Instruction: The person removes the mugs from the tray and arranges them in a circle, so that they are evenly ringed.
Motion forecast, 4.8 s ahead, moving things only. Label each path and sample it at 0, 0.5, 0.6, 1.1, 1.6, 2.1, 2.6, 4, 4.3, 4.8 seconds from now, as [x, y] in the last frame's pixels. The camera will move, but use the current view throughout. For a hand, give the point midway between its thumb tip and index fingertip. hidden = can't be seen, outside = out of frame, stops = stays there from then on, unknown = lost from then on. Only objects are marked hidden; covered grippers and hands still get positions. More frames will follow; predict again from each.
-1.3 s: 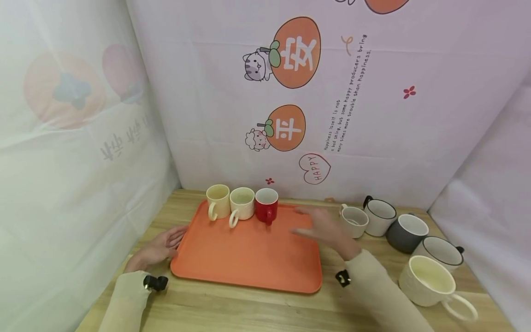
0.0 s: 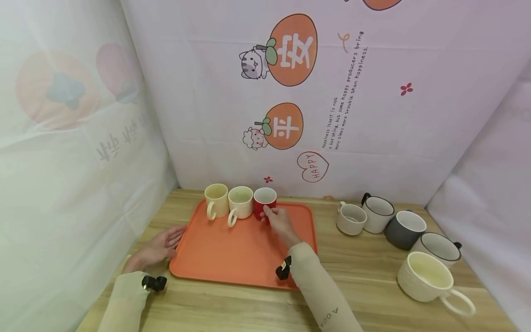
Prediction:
red mug: [265, 202] [271, 211] [274, 211] [301, 216] [343, 230] [374, 252] [387, 270] [389, 275] stops
right hand: [268, 211] [278, 214] [282, 215] [310, 223] [346, 241] [373, 264] [382, 282] [383, 271] [336, 252] [268, 232]

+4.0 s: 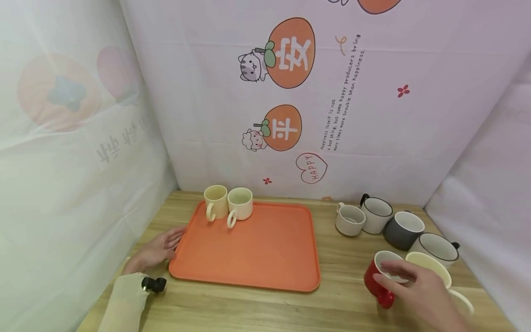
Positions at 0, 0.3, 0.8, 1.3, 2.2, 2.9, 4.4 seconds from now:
pale cream mug with loop handle: [240, 203] [240, 203] [240, 203] [240, 203] [240, 203] [244, 217] [343, 253]
right hand: [382, 271] [335, 252] [267, 233] [245, 224] [236, 221] [244, 229] [335, 268]

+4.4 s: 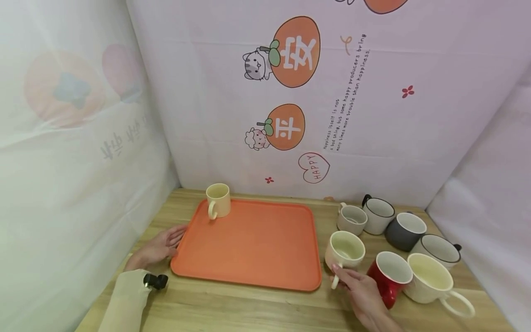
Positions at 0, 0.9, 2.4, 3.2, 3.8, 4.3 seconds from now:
pale cream mug with loop handle: [344, 253] [354, 258] stops
right hand: [336, 268] [342, 274] [288, 245] [218, 214] [211, 213] [214, 217]

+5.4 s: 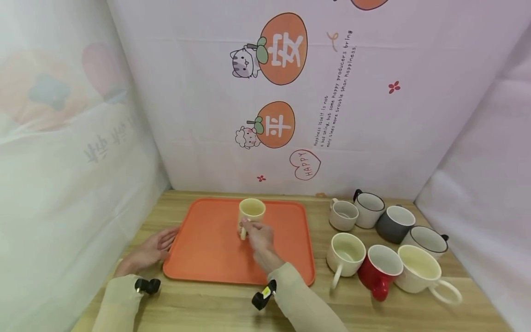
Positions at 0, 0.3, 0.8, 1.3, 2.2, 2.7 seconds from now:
small yellow mug: [251, 214] [287, 208] [325, 213] [332, 219] [335, 224] [335, 223]
right hand: [246, 222] [278, 216] [309, 214] [315, 218] [317, 221] [315, 223]

